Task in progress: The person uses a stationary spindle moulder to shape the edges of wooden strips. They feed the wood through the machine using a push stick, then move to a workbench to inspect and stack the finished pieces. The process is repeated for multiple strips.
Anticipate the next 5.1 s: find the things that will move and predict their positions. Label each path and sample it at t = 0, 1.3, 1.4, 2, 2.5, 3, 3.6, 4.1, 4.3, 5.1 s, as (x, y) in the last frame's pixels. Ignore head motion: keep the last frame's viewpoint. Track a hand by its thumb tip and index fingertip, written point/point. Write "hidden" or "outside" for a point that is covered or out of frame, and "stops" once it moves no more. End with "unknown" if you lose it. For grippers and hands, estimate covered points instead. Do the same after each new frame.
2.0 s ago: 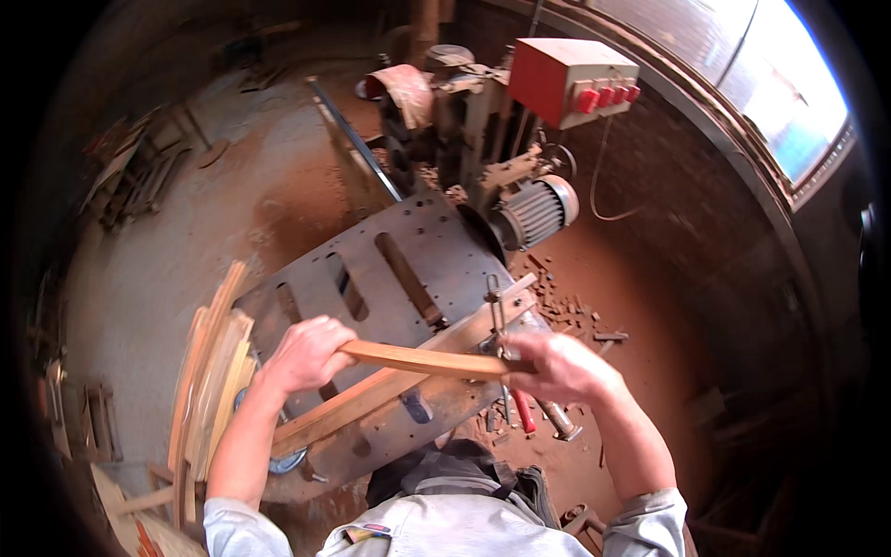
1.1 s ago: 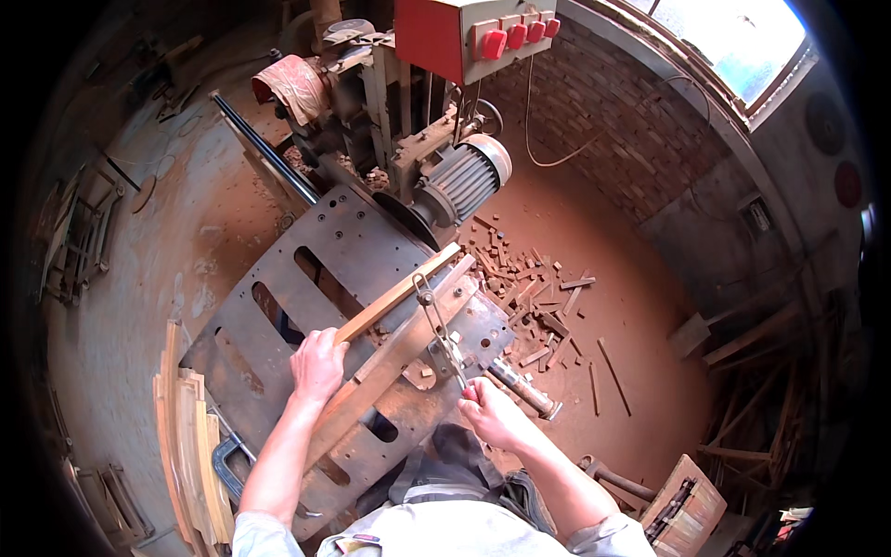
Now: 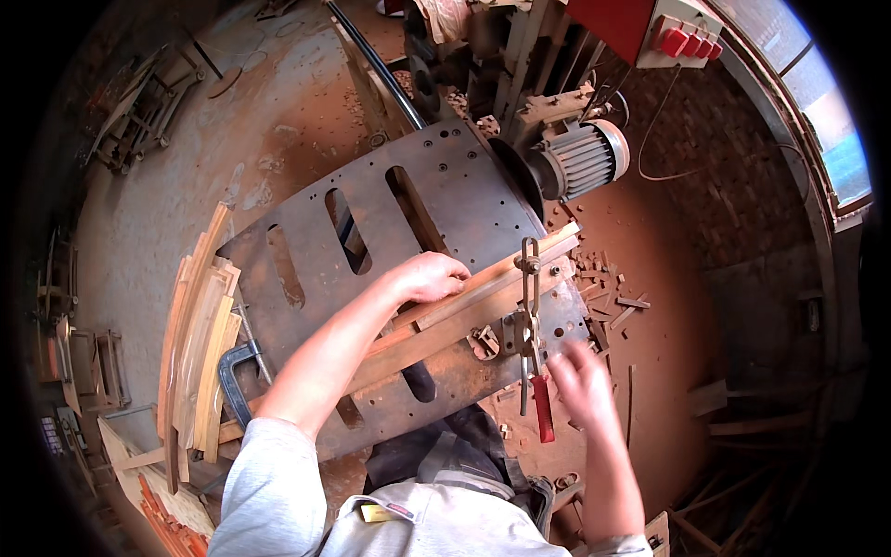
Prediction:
curved wooden strip: (487, 277) (493, 259) (495, 256) (492, 252) (489, 241) (480, 221) (458, 210) (427, 193) (425, 190) (387, 217)
curved wooden strip: (494, 287) (496, 269) (497, 266) (495, 262) (491, 250) (481, 232) (460, 219) (433, 200) (432, 197) (397, 225)
slotted metal sliding table: (397, 278) (397, 278) (397, 278) (397, 278) (406, 232) (396, 223) (382, 213) (351, 206) (348, 205) (314, 230)
red-handled toggle clamp: (530, 331) (530, 331) (530, 331) (517, 307) (506, 300) (501, 281) (491, 262) (468, 237) (463, 233) (434, 249)
left hand: (460, 287)/(466, 280) (475, 322)/(469, 269) (475, 322)/(471, 269) (472, 317)/(468, 271) (465, 306)/(461, 258) (455, 285)/(451, 240) (445, 267)/(439, 224) (426, 249)/(419, 211) (422, 244)/(413, 207) (397, 264)/(383, 228)
right hand: (556, 350)/(565, 338) (564, 249)/(576, 240) (548, 301)/(571, 281) (504, 362)/(507, 359) (494, 352)/(499, 351) (485, 329)/(489, 329) (478, 308)/(481, 310) (462, 286)/(466, 283) (458, 281)/(463, 286) (435, 299)/(446, 315)

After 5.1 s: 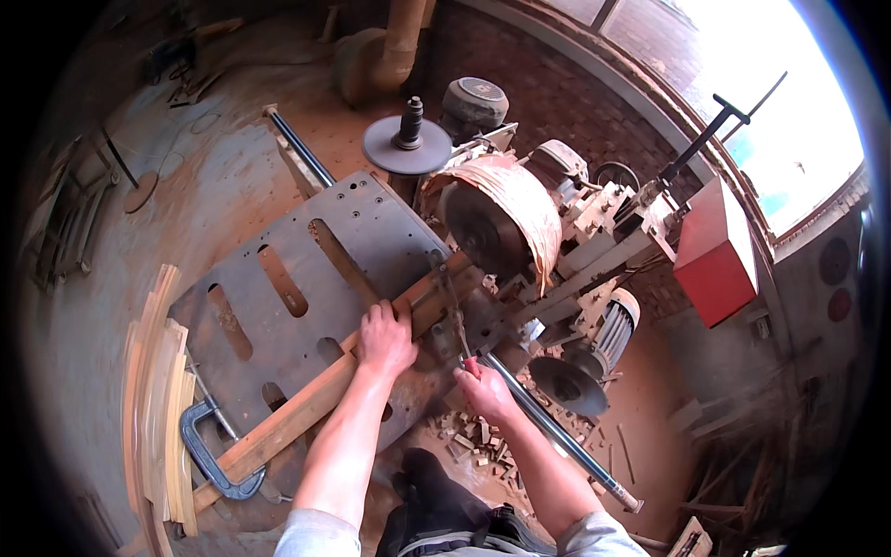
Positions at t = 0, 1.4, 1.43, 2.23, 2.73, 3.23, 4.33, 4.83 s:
curved wooden strip: (408, 297) (318, 186) (317, 183) (295, 154) (269, 133) (219, 194) (406, 511) (538, 549)
curved wooden strip: (414, 305) (321, 193) (321, 190) (298, 159) (276, 136) (226, 197) (425, 511) (551, 544)
slotted metal sliding table: (331, 302) (264, 198) (263, 196) (243, 162) (238, 161) (245, 180) (389, 374) (464, 467)
red-handled toggle clamp: (458, 327) (344, 211) (344, 208) (304, 150) (298, 140) (310, 160) (530, 401) (597, 473)
left hand: (414, 343)/(404, 306) (315, 223)/(310, 194) (314, 222)/(309, 193) (285, 160)/(279, 160) (265, 139)/(264, 138) (198, 203)/(221, 204) (411, 555)/(397, 518) outside/(521, 554)
right hand: (457, 374)/(464, 389) (334, 238)/(341, 250) (333, 236)/(340, 249) (296, 170)/(307, 180) (294, 161)/(298, 166) (310, 179)/(314, 186) (530, 425)/(530, 429) (600, 490)/(596, 491)

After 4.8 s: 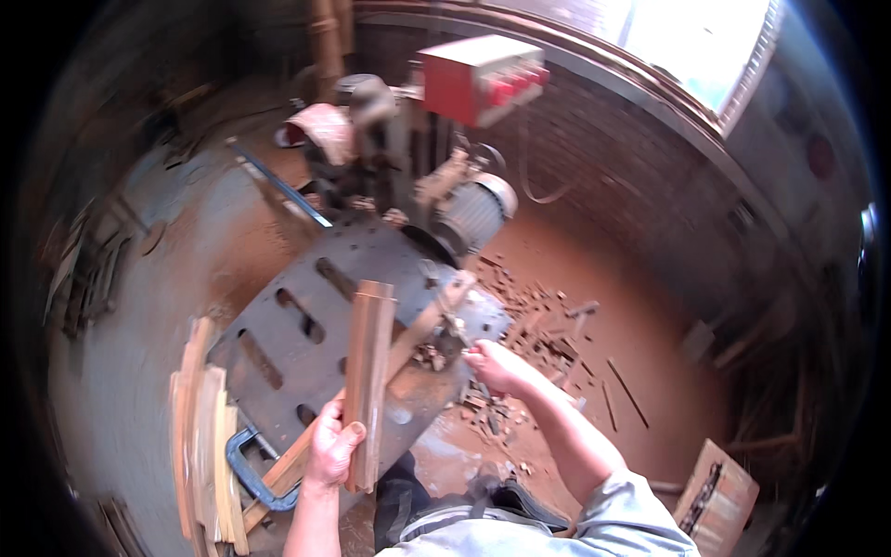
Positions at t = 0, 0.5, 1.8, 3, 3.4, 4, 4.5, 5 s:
curved wooden strip: (359, 386) (585, 370) (549, 373) (455, 354) (457, 360) (449, 354) stops
curved wooden strip: (377, 387) (618, 394) hidden hidden hidden hidden hidden hidden
pale wooden strip: hidden hidden hidden hidden hidden (236, 466) (225, 450) (314, 387)
slotted metal sliding table: (341, 341) hidden (374, 368) stops
red-handled toggle clamp: (452, 331) hidden hidden (498, 355) stops
left hand: (359, 424)/(351, 397) (580, 423)/(583, 390) (582, 410)/(582, 401) (456, 351)/(456, 355) (447, 368)/(454, 360) (257, 473)/(238, 464) (245, 508)/(224, 497) (334, 407)/(344, 399)
right hand: (465, 354)/(474, 364) (634, 409)/(637, 390) (700, 473)/(698, 472) (530, 407)/(544, 374) (524, 406)/(530, 379) (534, 377)/(534, 357) (532, 376)/(533, 349) (412, 463)/(407, 444)

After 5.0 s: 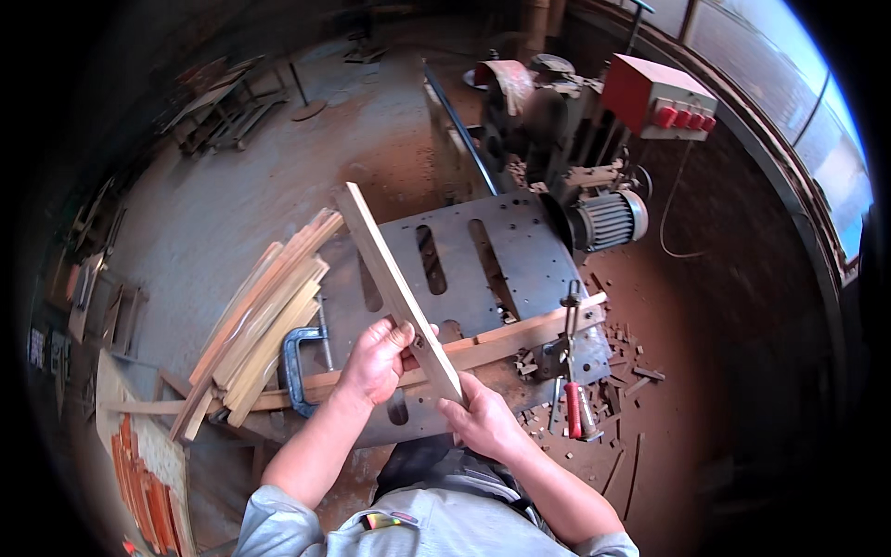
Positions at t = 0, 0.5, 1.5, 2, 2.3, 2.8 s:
pale wooden strip: (400, 297) (502, 312) (536, 308) (538, 310) (540, 308) (533, 311)
left hand: (407, 322)/(418, 320) (418, 326)/(424, 307) (509, 319)/(516, 315) (512, 318)/(509, 316) (512, 324)/(509, 317) (521, 357)/(517, 313)
right hand: (439, 405)/(445, 387) (581, 337)/(596, 298) (552, 406)/(576, 383) (550, 404)/(576, 384) (545, 400)/(570, 386) (551, 399)/(555, 398)

